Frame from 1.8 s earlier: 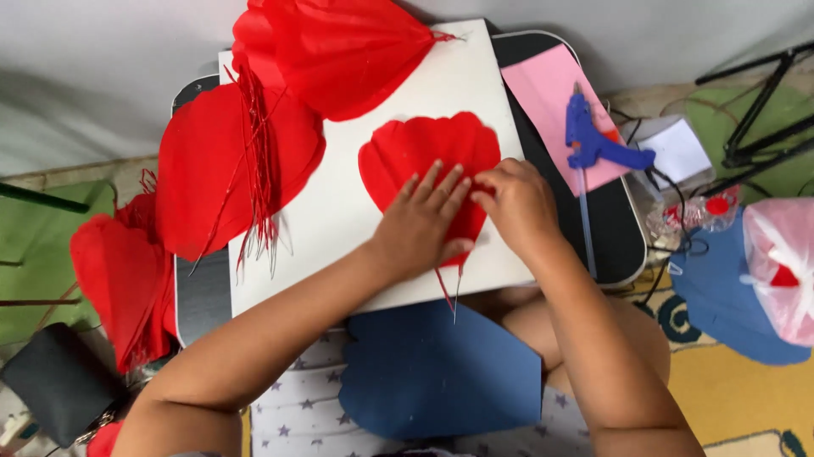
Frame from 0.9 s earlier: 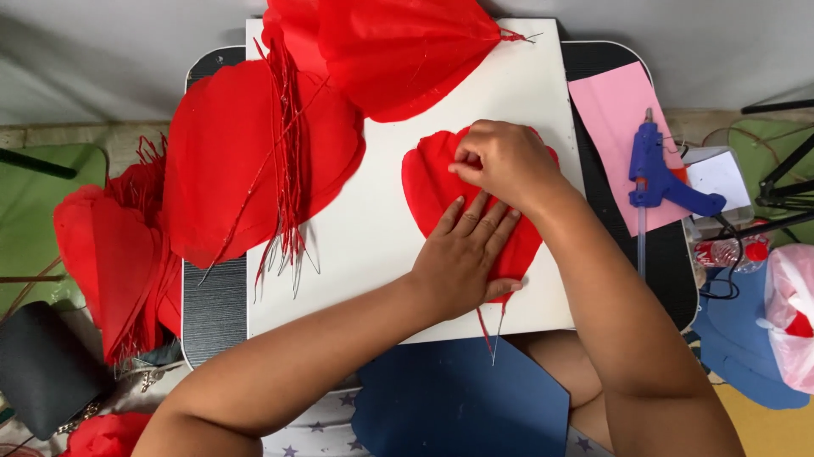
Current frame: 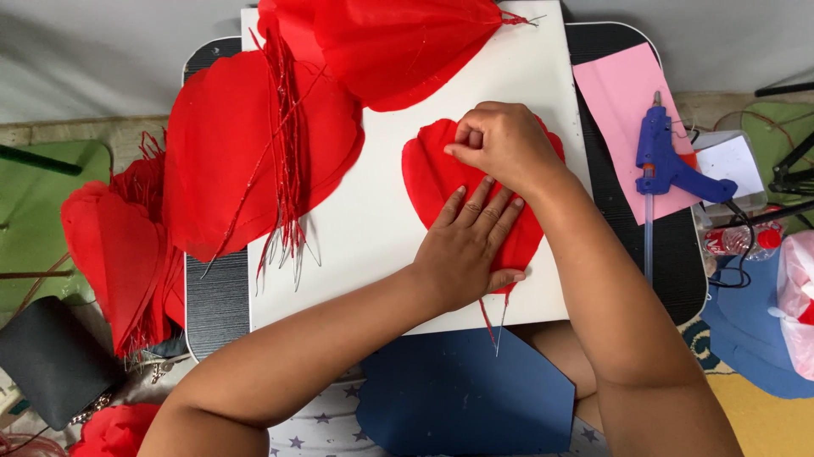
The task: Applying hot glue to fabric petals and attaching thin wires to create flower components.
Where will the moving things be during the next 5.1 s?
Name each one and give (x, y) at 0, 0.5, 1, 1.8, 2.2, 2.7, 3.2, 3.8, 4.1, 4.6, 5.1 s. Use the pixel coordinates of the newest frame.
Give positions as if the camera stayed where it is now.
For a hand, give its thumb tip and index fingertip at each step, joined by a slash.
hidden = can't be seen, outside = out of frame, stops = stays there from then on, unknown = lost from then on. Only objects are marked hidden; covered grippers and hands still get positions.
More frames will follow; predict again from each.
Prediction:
red fabric petal with two wires: (481, 193) (483, 191) (479, 181) (464, 176) (457, 171) (453, 169) (452, 168) (462, 171) (462, 171) (454, 171) (452, 172)
blue hot glue gun: (665, 161) (665, 161) (665, 161) (665, 161) (665, 161) (665, 161) (664, 159) (738, 160) outside (610, 267) (562, 272)
left hand: (525, 272)/(518, 204) (527, 276)/(521, 201) (457, 185)/(458, 132) (495, 220)/(499, 166) (493, 218)/(489, 163) (467, 186)/(457, 133) (469, 182)/(469, 135) (499, 231)/(492, 152) (488, 192)/(480, 137) (483, 204)/(477, 144) (467, 198)/(479, 154)
right hand: (459, 143)/(462, 142) (520, 77)/(532, 53) (620, 169)/(628, 143) (574, 309)/(552, 293) (630, 259)/(611, 252) (512, 293)/(508, 267) (682, 222)/(697, 168) (749, 213)/(797, 162) outside (613, 299)/(583, 290) (570, 301)/(554, 289)

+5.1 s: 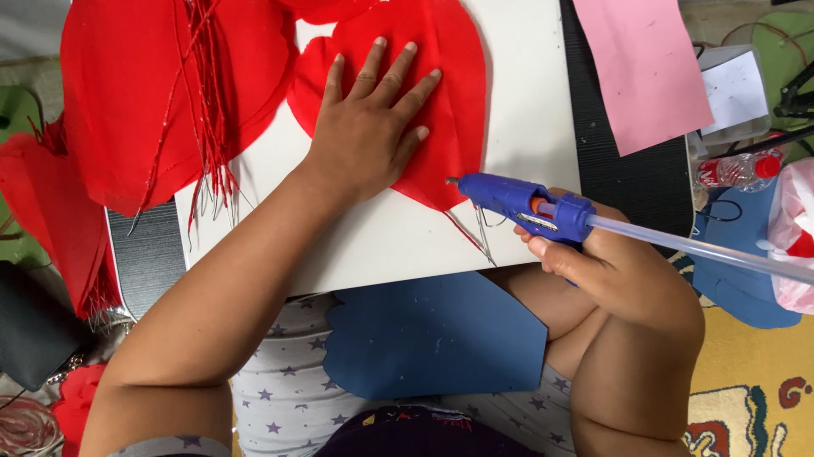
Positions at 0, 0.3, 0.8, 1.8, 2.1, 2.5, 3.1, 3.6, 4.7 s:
red fabric petal with two wires: (404, 95) (406, 97) (409, 93) (397, 97) (398, 100) (399, 95) (394, 106) (391, 103) (388, 109)
blue hot glue gun: (532, 209) (671, 105) (644, 100) (622, 114) stops
left hand: (424, 127)/(437, 71) (403, 98)/(415, 44) (411, 109)/(426, 53) (394, 155)/(393, 112) (391, 155)/(384, 134) (390, 152)/(394, 135) (391, 156)/(398, 102) (402, 143)/(426, 152) (334, 63)/(389, 60)
right hand: (538, 242)/(522, 229) (630, 149)/(641, 132) (617, 140)/(671, 105) (454, 207)/(465, 206) (446, 198)/(463, 185) (440, 191)/(444, 176) (436, 201)/(432, 180) (437, 200)/(435, 180) (437, 202)/(421, 181)

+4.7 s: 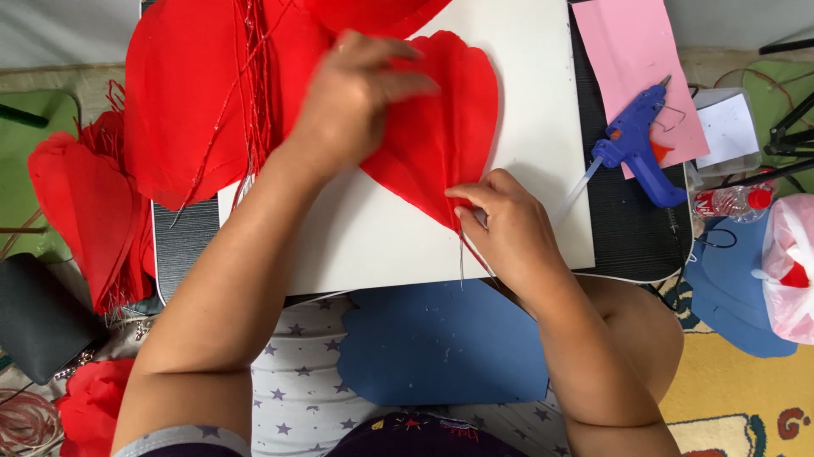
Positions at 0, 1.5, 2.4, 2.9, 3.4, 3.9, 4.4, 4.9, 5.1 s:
left hand: (380, 82)/(430, 82) (420, 183)/(437, 194) (414, 166)/(409, 201) (424, 170)/(446, 188) (415, 143)/(451, 154) (425, 176)/(437, 175) (424, 188)/(433, 174) stops
right hand: (462, 210)/(447, 190) (454, 242)/(464, 211) (453, 229)/(451, 206) (454, 242)/(457, 218) (487, 227)/(510, 199) (633, 179)/(637, 158) (503, 200)/(492, 178) (475, 212)/(462, 200) (469, 211)/(454, 205)

